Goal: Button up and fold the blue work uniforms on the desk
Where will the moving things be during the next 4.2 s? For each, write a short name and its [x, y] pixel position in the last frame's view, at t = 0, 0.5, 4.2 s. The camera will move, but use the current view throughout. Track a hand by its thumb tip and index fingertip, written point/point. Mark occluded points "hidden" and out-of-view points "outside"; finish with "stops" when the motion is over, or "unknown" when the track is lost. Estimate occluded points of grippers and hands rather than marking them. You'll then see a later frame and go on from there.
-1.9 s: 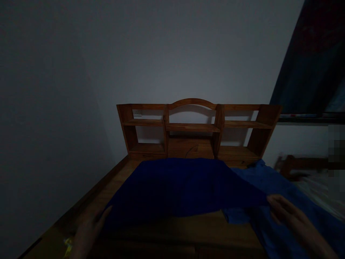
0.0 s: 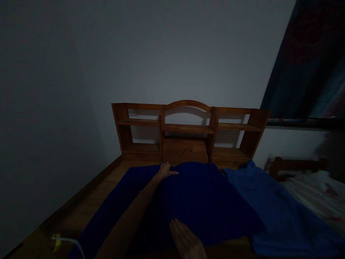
right hand: [181, 240]/[170, 227] [188, 246]/[173, 234] unknown

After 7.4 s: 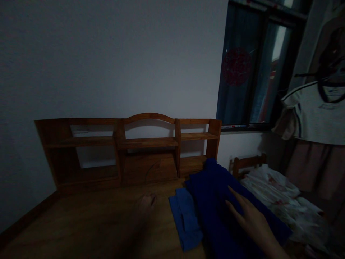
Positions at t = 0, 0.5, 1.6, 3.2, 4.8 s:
left hand: [156, 197]/[157, 199] [152, 199]/[153, 206] [154, 203]/[154, 210] stops
right hand: [231, 204]/[230, 187] [205, 185]/[206, 180] stops

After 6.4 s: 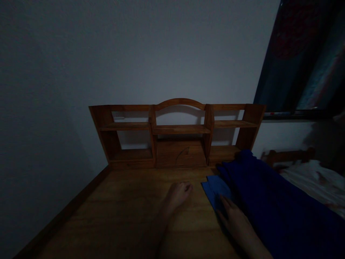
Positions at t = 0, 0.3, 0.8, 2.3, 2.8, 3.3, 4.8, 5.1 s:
light blue work uniform: [217, 194] [217, 194] [223, 200] [220, 202] [219, 201] [219, 201] [221, 200] [224, 203]
left hand: [192, 185]/[191, 191] [191, 184]/[190, 189] [212, 193]/[213, 196] [208, 193]/[213, 189] [207, 191]/[213, 188] [204, 190]/[210, 187] [204, 184]/[208, 181] [215, 199]/[214, 186]
right hand: [222, 208]/[220, 195] [233, 216]/[225, 199] [233, 210]/[226, 200] [231, 225]/[220, 211] [230, 227]/[220, 214] [228, 224]/[222, 214] [228, 222]/[221, 220] [229, 222]/[221, 219]

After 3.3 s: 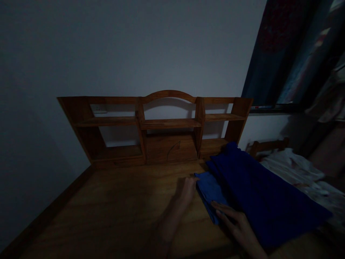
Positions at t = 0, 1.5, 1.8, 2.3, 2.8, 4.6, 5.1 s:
left hand: [196, 183]/[201, 180] [196, 177]/[200, 174] [207, 191]/[206, 178] [206, 188]/[204, 176] [210, 204]/[209, 190] [209, 198]/[210, 200] [208, 202]/[210, 198]
right hand: [219, 213]/[213, 205] [219, 212]/[212, 210] [220, 212]/[212, 210] [220, 212]/[215, 201] [219, 214]/[217, 210] [220, 216]/[217, 214] [220, 219]/[218, 214]

